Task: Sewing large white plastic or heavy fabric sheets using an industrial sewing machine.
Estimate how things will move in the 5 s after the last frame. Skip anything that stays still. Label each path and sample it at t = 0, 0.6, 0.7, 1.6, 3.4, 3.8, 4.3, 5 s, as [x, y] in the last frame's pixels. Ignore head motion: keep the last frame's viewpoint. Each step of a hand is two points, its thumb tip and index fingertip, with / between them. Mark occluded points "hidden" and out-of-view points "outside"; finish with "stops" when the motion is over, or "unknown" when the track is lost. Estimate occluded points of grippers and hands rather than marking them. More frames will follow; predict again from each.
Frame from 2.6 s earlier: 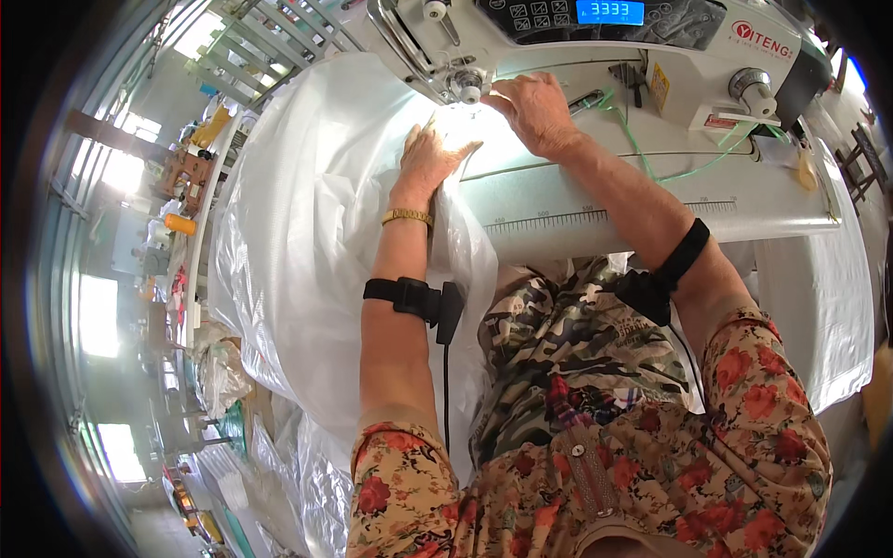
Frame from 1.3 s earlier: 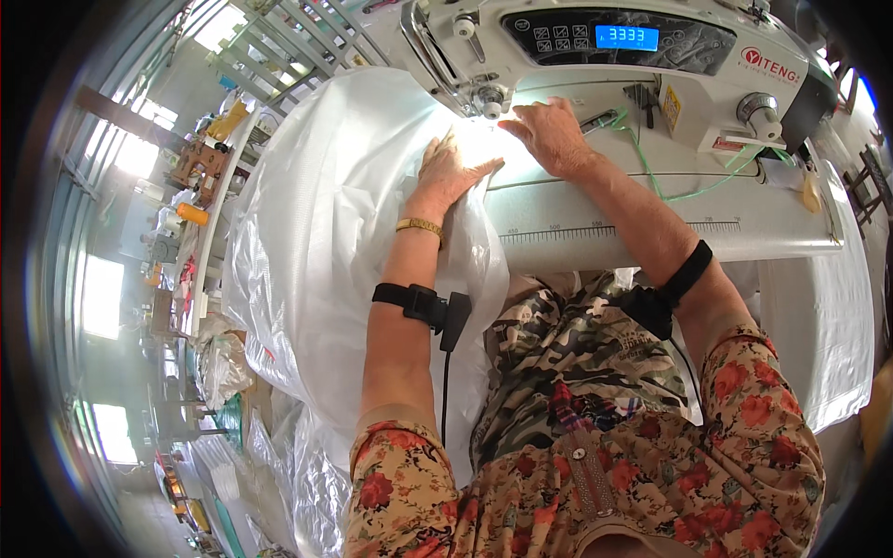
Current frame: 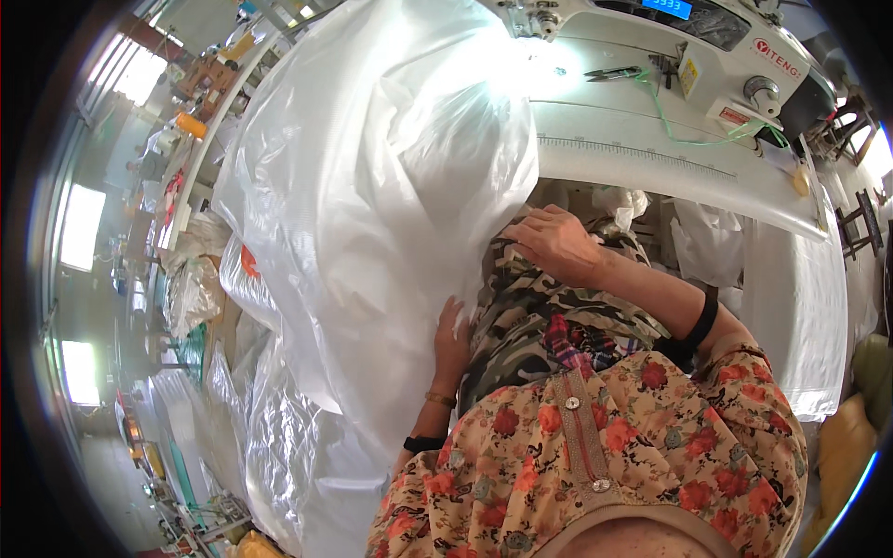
large white plastic sheet: [377, 195] [330, 205] [325, 205] [426, 218] [411, 216] stops
left hand: [465, 318]/[455, 299] [184, 250]/[168, 236] [178, 245]/[163, 230] [352, 179]/[326, 144] [512, 247]/[506, 241] [511, 251]/[509, 257] [501, 242]/[507, 250] [489, 244]/[471, 227]
right hand: [520, 247]/[517, 234] [503, 258]/[478, 235] [499, 257]/[474, 234] [595, 333]/[581, 320] [525, 265]/[523, 258] [507, 306]/[507, 292] [519, 242]/[516, 265] [524, 246]/[523, 268]

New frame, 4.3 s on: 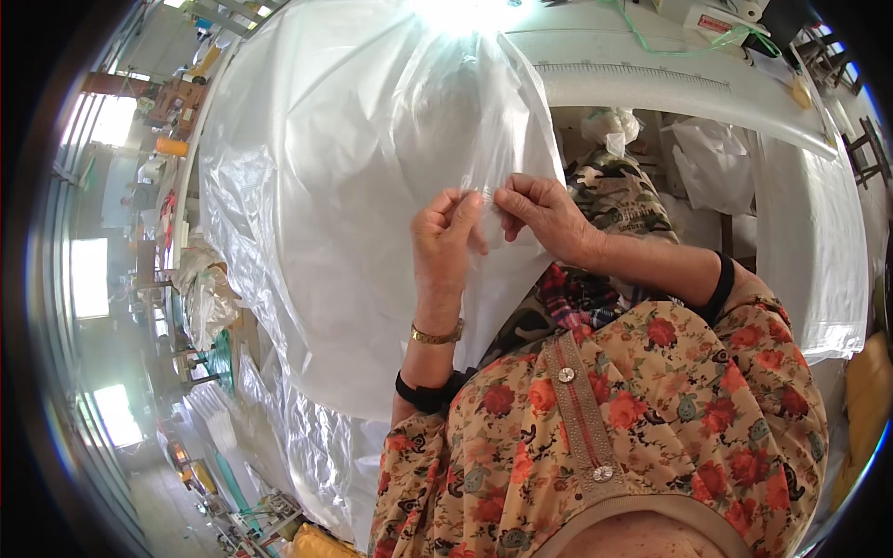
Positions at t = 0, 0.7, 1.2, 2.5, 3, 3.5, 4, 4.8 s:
large white plastic sheet: [374, 188] [371, 183] [370, 188] [321, 209] [348, 205] [340, 181] [315, 117] [347, 195]
left hand: [474, 194]/[483, 202] [455, 199]/[433, 184] [440, 194]/[445, 205] [526, 220]/[521, 224] [515, 223]/[518, 226] [480, 214]/[480, 228] [423, 124]/[418, 124] [505, 255]/[507, 252]
right hand: [495, 190]/[498, 215] [502, 194]/[507, 218] [500, 196]/[505, 220] [573, 274]/[557, 260] [540, 294]/[533, 281] [514, 280]/[504, 269] [364, 195]/[363, 185] [475, 111]/[467, 93]

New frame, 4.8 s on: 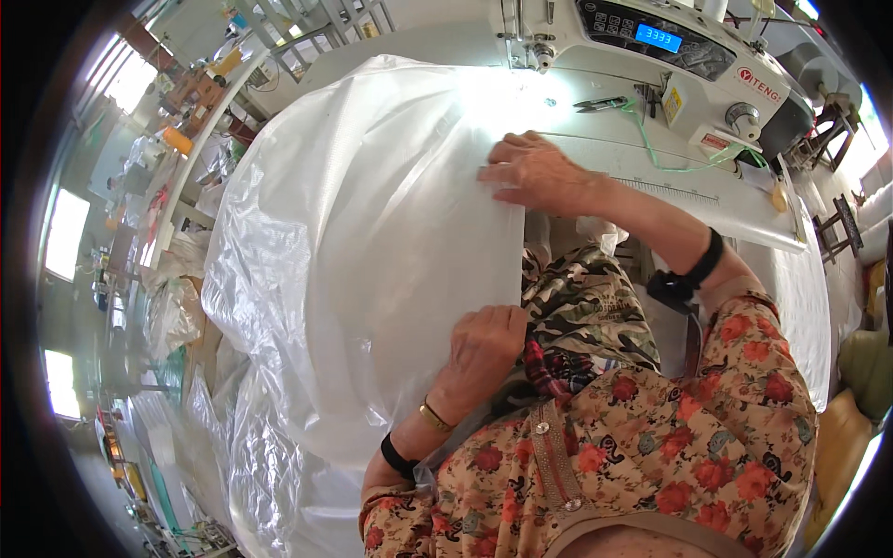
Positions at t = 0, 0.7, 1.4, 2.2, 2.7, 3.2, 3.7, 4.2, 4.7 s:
large white plastic sheet: [370, 251] [372, 276] [375, 266] [341, 279] [345, 284] [364, 259] [367, 241] [360, 229] [368, 211]
left hand: [509, 331]/[512, 328] [505, 331]/[511, 304] [499, 328]/[501, 291] [511, 309]/[509, 294] [519, 305]/[511, 305] [516, 304]/[509, 307] [511, 296]/[504, 302] [510, 233]/[502, 240] [512, 142]/[505, 148]
right hand: [498, 196]/[492, 178] [526, 171]/[519, 170] [513, 160]/[508, 144] [520, 161]/[515, 142] [520, 162]/[517, 141] [509, 155]/[522, 125] [510, 161]/[522, 123] [505, 168]/[517, 123] [521, 147]/[512, 130]

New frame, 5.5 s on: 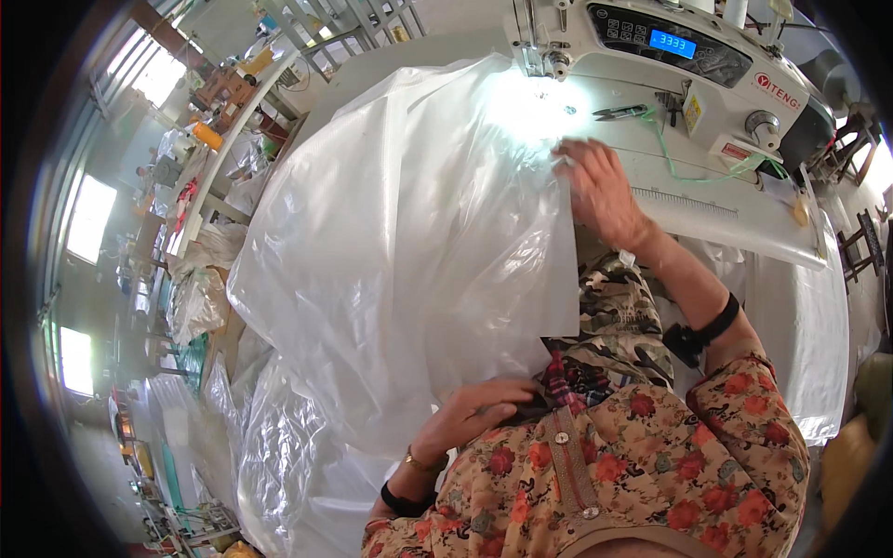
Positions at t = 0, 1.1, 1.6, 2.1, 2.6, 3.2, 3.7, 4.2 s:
large white plastic sheet: [405, 244] [403, 238] [386, 239] [378, 244] [400, 258] [414, 284] [423, 265] [410, 273]
left hand: [514, 413]/[530, 400] [424, 314]/[410, 297] [498, 371]/[491, 337] [455, 308]/[446, 281] [227, 389]/[233, 389] [260, 424]/[244, 411] [380, 320]/[365, 293] [401, 390]/[394, 369]
right hand: [574, 187]/[559, 161] [585, 191]/[562, 181] [554, 272]/[529, 259] [563, 262]/[542, 255] [676, 158]/[666, 154] [700, 198]/[692, 172] [708, 246]/[697, 230] [657, 274]/[645, 244]

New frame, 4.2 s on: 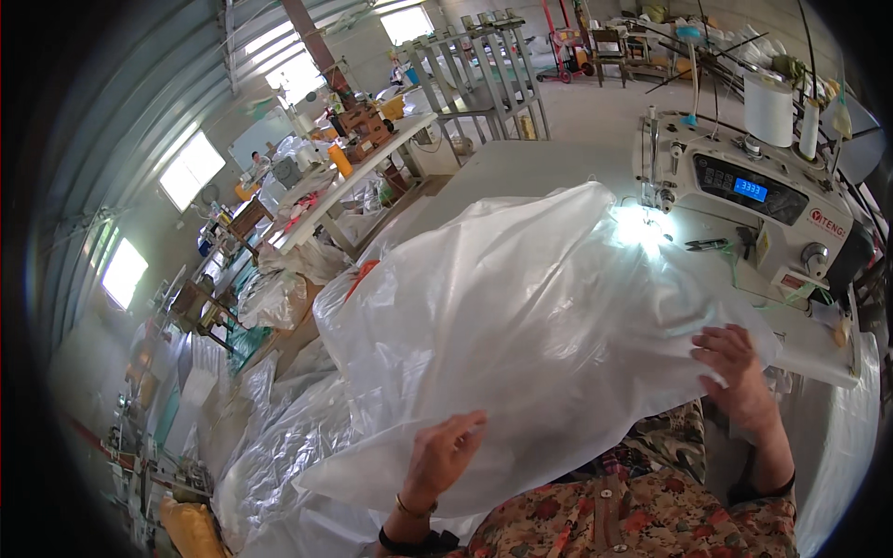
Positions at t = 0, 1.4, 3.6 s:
large white plastic sheet: [516, 342] [489, 349] [470, 253]
left hand: [478, 431]/[478, 413] [478, 457]/[487, 454] [377, 239]/[384, 229]
right hand: [707, 381]/[702, 354] [579, 307]/[572, 260] [486, 216]/[500, 194]

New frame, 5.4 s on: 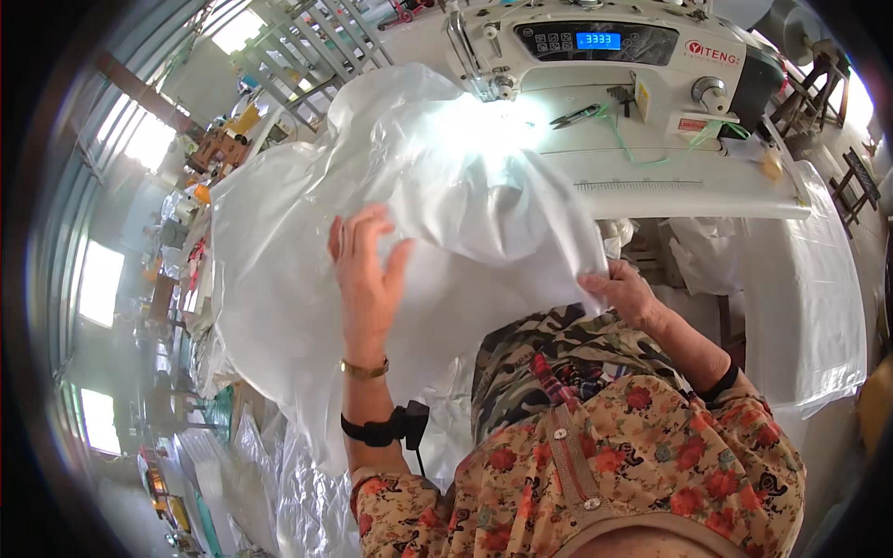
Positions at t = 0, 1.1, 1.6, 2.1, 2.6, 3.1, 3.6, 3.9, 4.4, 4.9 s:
large white plastic sheet: [391, 251] [373, 241] [385, 254] [399, 248] [422, 243] [397, 253] [399, 259] [398, 262] [402, 246] [387, 222]
left hand: [405, 238]/[393, 229] [473, 243]/[462, 261] [474, 253]/[477, 265] [484, 252]/[490, 261] [515, 246]/[518, 257] [529, 244]/[532, 251] [538, 276]/[538, 283] [530, 285]/[530, 292] [456, 274]/[455, 283] [485, 307]/[489, 304]
right hand: [580, 277]/[574, 282] [558, 280]/[552, 288] [564, 267]/[578, 273] [525, 265]/[523, 228] [524, 310]/[530, 299] [611, 243]/[621, 235] [558, 281]/[558, 278] [541, 312]/[548, 309] [514, 254]/[528, 224] [418, 342]/[398, 319]

